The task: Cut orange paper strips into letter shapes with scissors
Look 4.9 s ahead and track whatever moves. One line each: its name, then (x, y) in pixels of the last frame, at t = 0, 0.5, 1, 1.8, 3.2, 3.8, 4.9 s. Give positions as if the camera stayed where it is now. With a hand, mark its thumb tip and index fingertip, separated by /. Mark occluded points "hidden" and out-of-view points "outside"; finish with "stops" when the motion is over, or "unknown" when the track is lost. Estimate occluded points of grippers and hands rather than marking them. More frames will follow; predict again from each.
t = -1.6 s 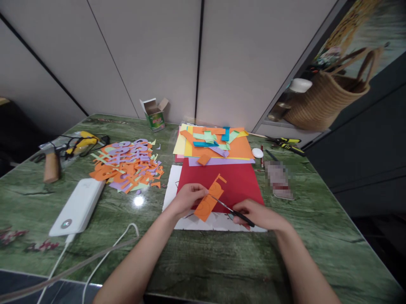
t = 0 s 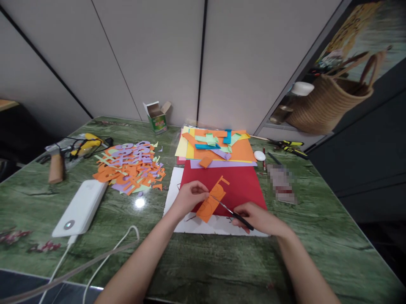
orange paper strip with partly cut letters: (211, 201) (211, 201) (211, 202) (212, 203) (209, 199) (212, 226) (215, 181)
black-handled scissors: (232, 214) (232, 213) (232, 214) (233, 215) (238, 218) (238, 205) (241, 198)
left hand: (209, 195)/(207, 192) (209, 194)/(207, 192) (209, 195)/(208, 193) (210, 197)/(208, 194) (206, 192)/(206, 190) (217, 216)/(220, 213) (211, 191)/(211, 193)
right hand: (232, 223)/(242, 229) (231, 221)/(242, 228) (232, 223)/(242, 229) (232, 223)/(242, 228) (238, 230)/(245, 233) (229, 215)/(232, 209) (236, 201)/(233, 207)

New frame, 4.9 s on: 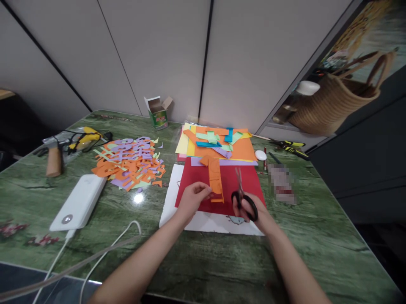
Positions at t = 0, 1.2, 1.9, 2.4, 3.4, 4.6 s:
black-handled scissors: (242, 197) (228, 211) (228, 210) (228, 209) (224, 207) (226, 210)
right hand: (237, 200)/(233, 206) (227, 214)/(234, 228) (227, 213)/(233, 225) (227, 212)/(233, 224) (221, 211)/(230, 224) (224, 216)/(235, 229)

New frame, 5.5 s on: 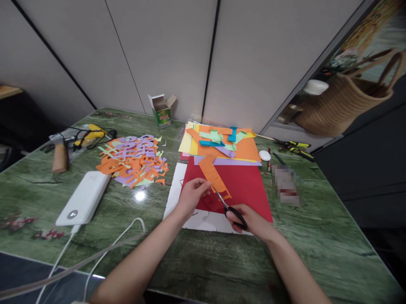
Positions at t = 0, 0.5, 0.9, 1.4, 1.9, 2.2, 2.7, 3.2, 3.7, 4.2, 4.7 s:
right hand: (225, 212)/(235, 227) (225, 210)/(234, 226) (225, 210)/(233, 225) (225, 209)/(232, 226) (225, 210)/(234, 226) (225, 210)/(233, 225) (224, 210)/(233, 226) (222, 210)/(231, 225) (219, 210)/(226, 224) stops

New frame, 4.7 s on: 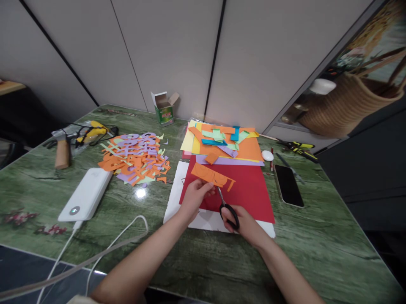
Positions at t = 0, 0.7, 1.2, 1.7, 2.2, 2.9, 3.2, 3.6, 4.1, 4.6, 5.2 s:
black-handled scissors: (225, 206) (227, 207) (226, 206) (225, 207) (223, 206) (222, 205) (223, 205) (223, 205) (223, 205) (224, 205) (232, 210)
left hand: (212, 182)/(212, 186) (214, 185)/(215, 186) (213, 184)/(214, 186) (215, 186)/(216, 186) (215, 185)/(216, 188) (217, 186)/(218, 192) (218, 187)/(219, 196) (218, 187)/(219, 195) (217, 187)/(219, 194) (218, 186)/(218, 191) (220, 179)/(221, 182)
right hand: (222, 208)/(228, 224) (224, 210)/(231, 224) (223, 209)/(231, 224) (220, 208)/(226, 224) (219, 208)/(224, 224) (219, 206)/(221, 222) (218, 206)/(221, 222) (219, 207)/(223, 221) (219, 206)/(224, 221) (219, 206)/(224, 221) (229, 219)/(232, 229)

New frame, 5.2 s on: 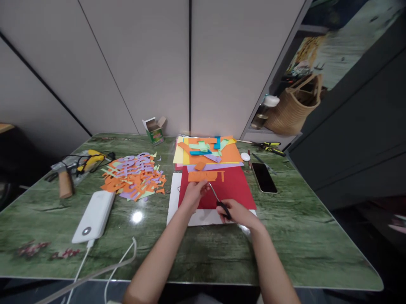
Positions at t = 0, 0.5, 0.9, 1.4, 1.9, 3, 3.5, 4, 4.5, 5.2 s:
orange paper strip with partly cut letters: (205, 177) (220, 194) (220, 198) (217, 197) (208, 181) (214, 187) (214, 188) (213, 187) (213, 187) (221, 195)
black-handled scissors: (219, 203) (239, 193) (236, 194) (235, 194) (225, 197) (219, 199) (219, 199) (218, 198) (218, 198) (243, 190)
left hand: (207, 181)/(208, 183) (221, 200)/(223, 199) (221, 205)/(223, 201) (216, 193)/(217, 191) (201, 181)/(200, 182) (208, 188)/(204, 189) (208, 187)/(204, 188) (208, 187)/(204, 189) (207, 186)/(204, 187) (217, 192)/(214, 192)
right hand: (217, 209)/(221, 217) (233, 190)/(236, 190) (228, 197)/(230, 194) (226, 197)/(228, 194) (222, 199)/(220, 203) (219, 199)/(215, 208) (219, 199)/(216, 209) (218, 199)/(216, 209) (219, 198)/(215, 208) (230, 192)/(236, 187)

